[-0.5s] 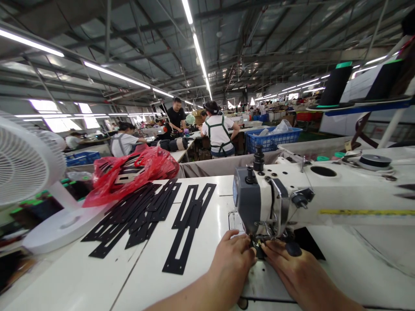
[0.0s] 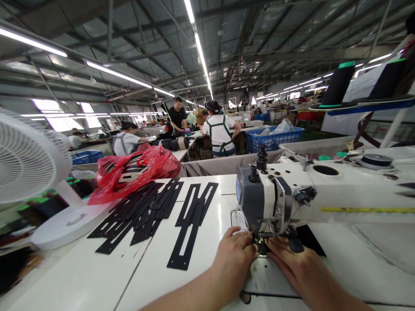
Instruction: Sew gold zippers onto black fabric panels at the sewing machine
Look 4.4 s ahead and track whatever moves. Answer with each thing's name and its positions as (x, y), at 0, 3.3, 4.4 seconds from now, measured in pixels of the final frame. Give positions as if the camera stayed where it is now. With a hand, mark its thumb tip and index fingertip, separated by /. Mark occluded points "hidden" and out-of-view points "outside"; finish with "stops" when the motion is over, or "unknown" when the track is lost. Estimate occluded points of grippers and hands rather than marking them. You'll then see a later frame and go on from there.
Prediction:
black fabric panel with gold zipper and trim: (295, 238) (300, 280) (312, 274)
left hand: (260, 252)/(258, 254) (258, 263)/(264, 257) (256, 254)/(259, 252)
right hand: (276, 250)/(266, 246) (300, 231)/(308, 238) (275, 250)/(259, 242)

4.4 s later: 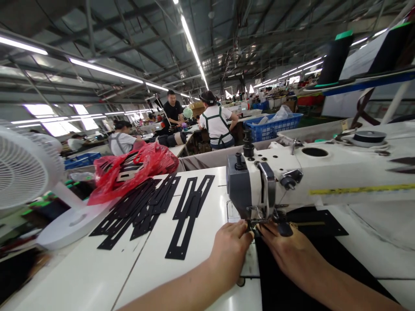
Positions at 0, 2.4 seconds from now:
black fabric panel with gold zipper and trim: (305, 255) outside
left hand: (252, 240)/(254, 238) outside/(273, 289)
right hand: (269, 235)/(254, 228) outside/(310, 310)

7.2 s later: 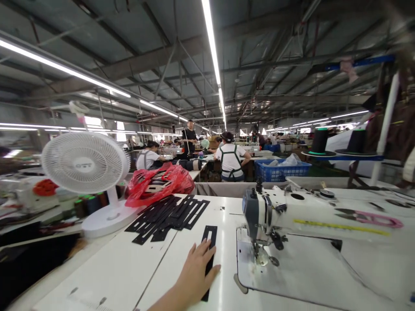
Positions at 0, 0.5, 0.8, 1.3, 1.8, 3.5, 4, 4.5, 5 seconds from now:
black fabric panel with gold zipper: hidden hidden hidden outside outside hidden (272, 299) (291, 298) outside
left hand: (217, 265)/(217, 247) (215, 264)/(216, 252) (213, 263)/(214, 253) outside (246, 305)/(254, 306) unknown

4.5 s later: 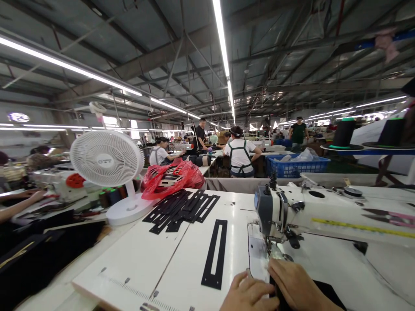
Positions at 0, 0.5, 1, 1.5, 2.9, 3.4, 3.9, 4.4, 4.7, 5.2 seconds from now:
black fabric panel with gold zipper: (308, 298) outside outside outside hidden hidden hidden outside (320, 310) outside
black slotted trim strip: (216, 251) (216, 251) (216, 251) (216, 251) hidden hidden (229, 289) (279, 309) (276, 305) (270, 302)
left hand: outside outside/(284, 286) outside/(282, 271) outside/(281, 273) unknown
right hand: (270, 269)/(270, 280) (325, 281)/(339, 300) (326, 271)/(325, 274) outside/(284, 288) unknown

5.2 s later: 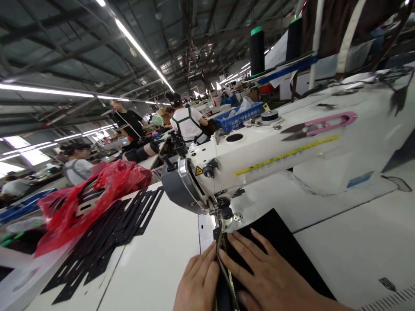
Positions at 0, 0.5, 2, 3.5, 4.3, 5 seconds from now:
black fabric panel with gold zipper: (269, 255) (271, 259) (258, 225) (262, 231) (258, 228) (254, 218)
black slotted trim strip: (227, 276) (230, 282) (222, 244) (229, 254) (225, 256) (225, 238)
left hand: (219, 273)/(224, 258) (221, 273)/(226, 263) (223, 240)/(227, 238) (225, 239)/(228, 238) (225, 246)/(228, 241) (224, 232)/(225, 230)
right hand: (244, 290)/(218, 255) (251, 281)/(220, 253) (251, 250)/(225, 233) (248, 249)/(222, 228) (251, 251)/(225, 233) (245, 235)/(221, 217)

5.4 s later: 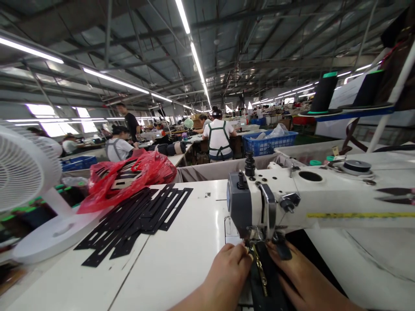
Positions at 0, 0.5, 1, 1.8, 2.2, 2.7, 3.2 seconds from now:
black fabric panel with gold zipper: (295, 263) (294, 257) (298, 268) (300, 265) (295, 251) (290, 247) (292, 245)
black slotted trim strip: (263, 270) (264, 263) (267, 270) (262, 263) (261, 250) (257, 247) (257, 247)
left hand: (250, 265)/(254, 261) (254, 277)/(254, 268) (259, 274)/(260, 273) (259, 287)/(260, 288) (254, 263)/(255, 264) (252, 262)/(253, 264) (253, 259)/(251, 259)
right hand: (277, 272)/(257, 245) (267, 261)/(254, 261) (264, 243)/(267, 257) (290, 296)/(262, 278) (275, 269)/(254, 256) (274, 262)/(255, 255) (276, 256)/(257, 252)

